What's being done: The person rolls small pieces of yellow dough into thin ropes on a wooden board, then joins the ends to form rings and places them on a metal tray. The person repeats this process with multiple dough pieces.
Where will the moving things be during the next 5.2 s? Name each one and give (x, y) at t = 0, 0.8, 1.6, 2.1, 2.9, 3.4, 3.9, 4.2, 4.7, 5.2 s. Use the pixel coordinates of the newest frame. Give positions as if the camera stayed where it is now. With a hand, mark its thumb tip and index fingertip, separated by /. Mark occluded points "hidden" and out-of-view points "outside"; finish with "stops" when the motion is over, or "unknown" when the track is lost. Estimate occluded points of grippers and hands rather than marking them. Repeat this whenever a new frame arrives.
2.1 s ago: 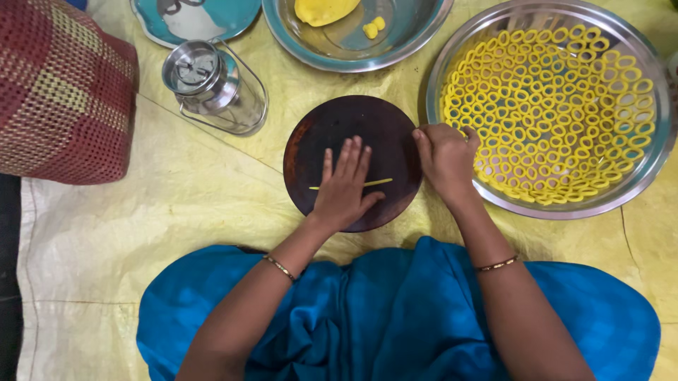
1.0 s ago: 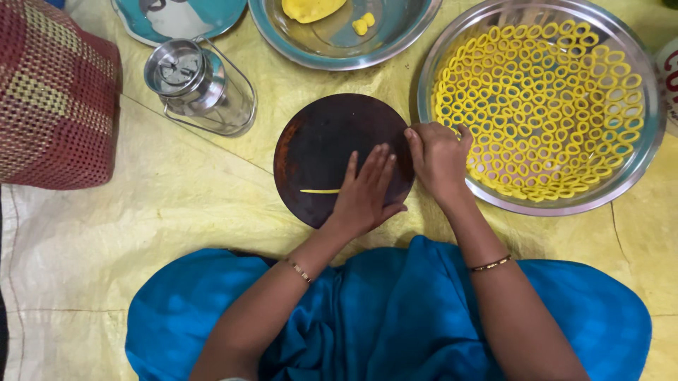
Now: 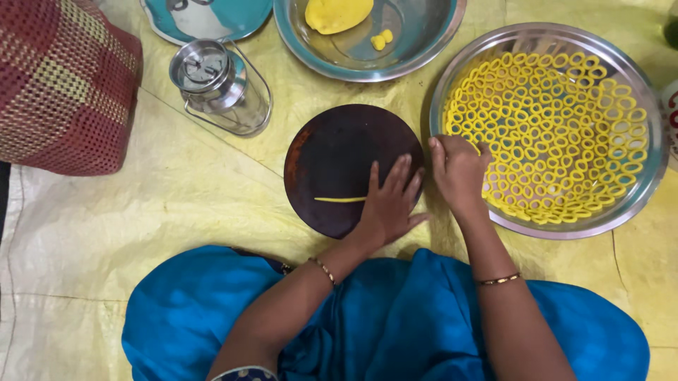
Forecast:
thin yellow dough rope: (352, 199) (360, 190) (367, 169) (363, 202) (362, 190) (360, 194) (360, 165) (371, 181) (349, 189) (335, 176)
left hand: (430, 215)/(419, 168) (400, 207)/(379, 156) (380, 140)/(353, 102) (383, 231)/(371, 179) (368, 195)/(351, 148) (348, 197)/(325, 153) (359, 132)/(332, 99) (371, 177)/(354, 132) (409, 198)/(388, 149) (411, 165)/(386, 117)
right hand: (435, 141)/(435, 143) (433, 141)/(434, 142) (426, 146)/(430, 150) (425, 148)/(427, 150) (425, 151)/(426, 152) (424, 153)/(428, 155) (424, 152)/(425, 152) (424, 153)/(428, 154) (429, 150)/(432, 151) (434, 145)/(436, 144)

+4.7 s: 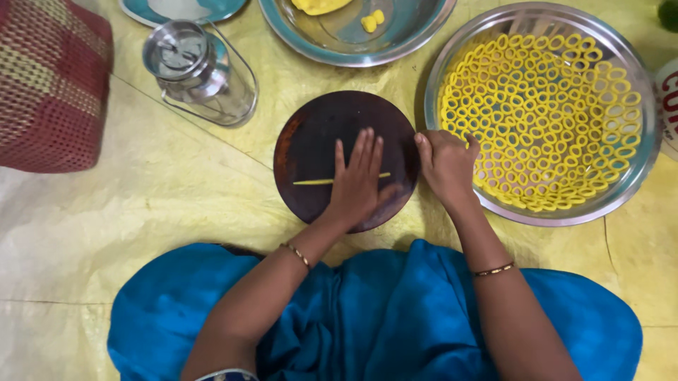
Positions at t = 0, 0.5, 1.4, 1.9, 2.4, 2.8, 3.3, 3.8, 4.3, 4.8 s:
thin yellow dough rope: (339, 180) (324, 167) (332, 160) (345, 189) (346, 179) (346, 177) (348, 178) (347, 179) (346, 178) (355, 192)
left hand: (400, 187)/(377, 137) (401, 153)/(374, 104) (410, 134)/(387, 90) (383, 201)/(348, 150) (334, 163)/(299, 125) (289, 195)/(281, 168) (320, 207)/(300, 178) (321, 200)/(298, 175) (336, 148)/(314, 109) (346, 192)/(329, 148)
right hand: (420, 137)/(422, 138) (424, 132)/(426, 131) (425, 132)/(426, 133) (423, 131)/(425, 133) (420, 135)/(422, 134) (417, 136)/(422, 138) (415, 141)/(420, 143) (412, 143)/(418, 144) (410, 142)/(417, 143) (406, 143)/(412, 142)

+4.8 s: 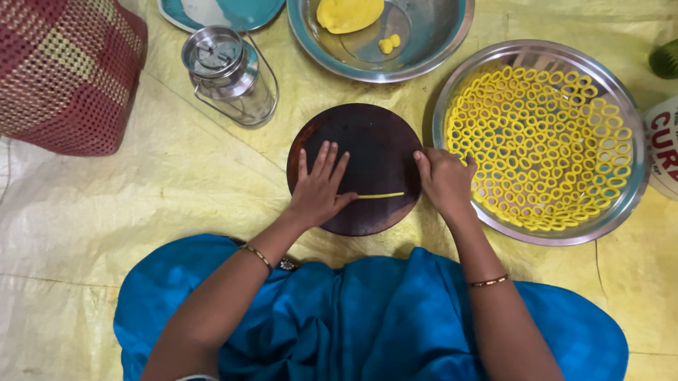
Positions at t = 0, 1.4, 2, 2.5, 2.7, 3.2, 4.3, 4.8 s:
thin yellow dough rope: (366, 197) (339, 170) (351, 187) (357, 175) (358, 190) (360, 184) (367, 185) (367, 165)
left hand: (357, 196)/(344, 153) (412, 160)/(397, 118) (428, 207)/(422, 162) (402, 160)/(389, 121) (402, 203)/(392, 157) (374, 190)/(351, 151) (363, 177)/(339, 138) (364, 156)/(344, 117)
right hand: (418, 154)/(424, 155) (434, 148)/(434, 150) (438, 148)/(437, 151) (435, 148)/(436, 152) (431, 150)/(433, 152) (424, 155)/(428, 157) stops

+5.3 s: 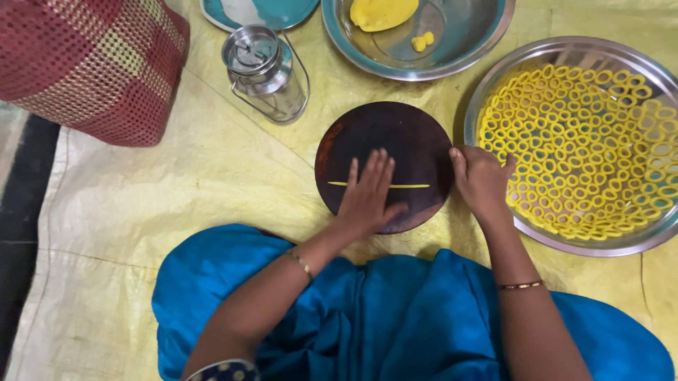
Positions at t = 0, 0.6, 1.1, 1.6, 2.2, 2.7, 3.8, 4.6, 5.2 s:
thin yellow dough rope: (379, 186) (375, 163) (370, 191) (362, 165) (375, 195) (376, 165) (379, 162) (378, 188) (386, 176)
left hand: (407, 208)/(389, 158) (403, 144)/(381, 104) (431, 215)/(431, 165) (441, 163)/(439, 120) (416, 236)/(409, 187) (407, 144)/(396, 107) (377, 128)/(360, 93) (372, 189)/(354, 147) (377, 173)/(363, 125)
right hand: (454, 150)/(456, 153) (452, 152)/(454, 153) (454, 149)/(456, 152) (454, 148)/(454, 147) (453, 149)/(455, 150) (448, 151)/(450, 152) (444, 155)/(463, 135) (449, 155)/(472, 132) (448, 154)/(453, 143)

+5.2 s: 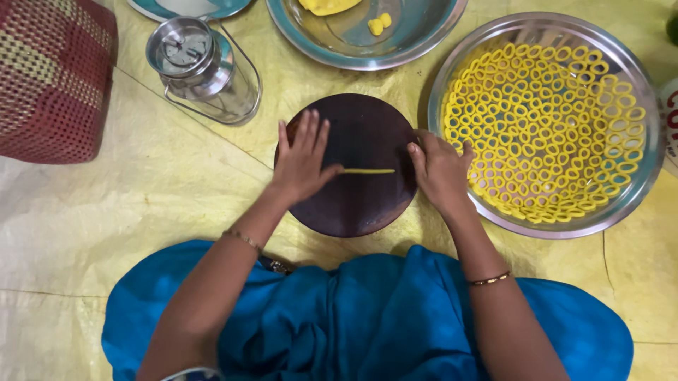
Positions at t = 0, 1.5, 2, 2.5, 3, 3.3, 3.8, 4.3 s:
thin yellow dough rope: (352, 170) (335, 195) (330, 165) (343, 186) (344, 185) (349, 184) (353, 180) (353, 177)
left hand: (343, 168)/(324, 119) (415, 216)/(399, 166) (410, 146)/(394, 103) (354, 174)/(342, 146) (341, 199)/(340, 180) (347, 201)/(344, 185) (345, 185)/(344, 177) (351, 177)/(351, 177)
right hand: (412, 145)/(416, 133) (432, 134)/(427, 130) (431, 134)/(424, 130) (395, 174)/(394, 164) (388, 193)/(387, 186) (389, 184)/(387, 179) (387, 176)/(385, 168) (374, 183)/(368, 172)

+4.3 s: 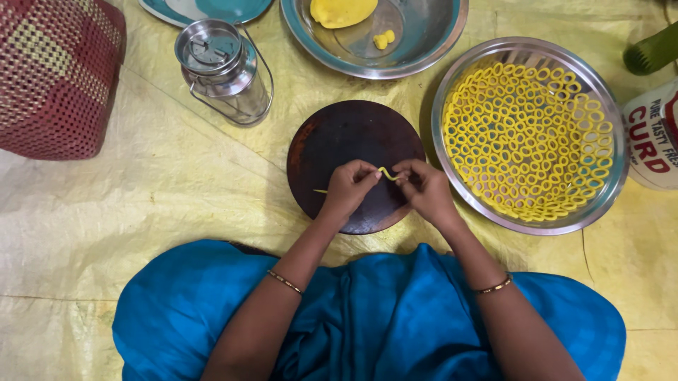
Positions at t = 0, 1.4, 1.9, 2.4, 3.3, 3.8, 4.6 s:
thin yellow dough rope: (367, 179) (364, 196) (362, 181) (359, 166) stops
small yellow dough ring: hidden (385, 184) (394, 177) (395, 197) (383, 225) (382, 226) (379, 231)
left hand: (379, 174)/(377, 175) (381, 179)/(383, 182) (379, 175)/(371, 172) (393, 198)/(395, 183) (385, 224)/(383, 219) (375, 220)/(380, 221) (376, 219)/(383, 230)
right hand: (401, 180)/(396, 170) (388, 184)/(383, 177) (398, 178)/(395, 169) (400, 196)/(398, 169) (396, 243)/(385, 225) (395, 226)/(392, 205) (391, 225)/(388, 207)

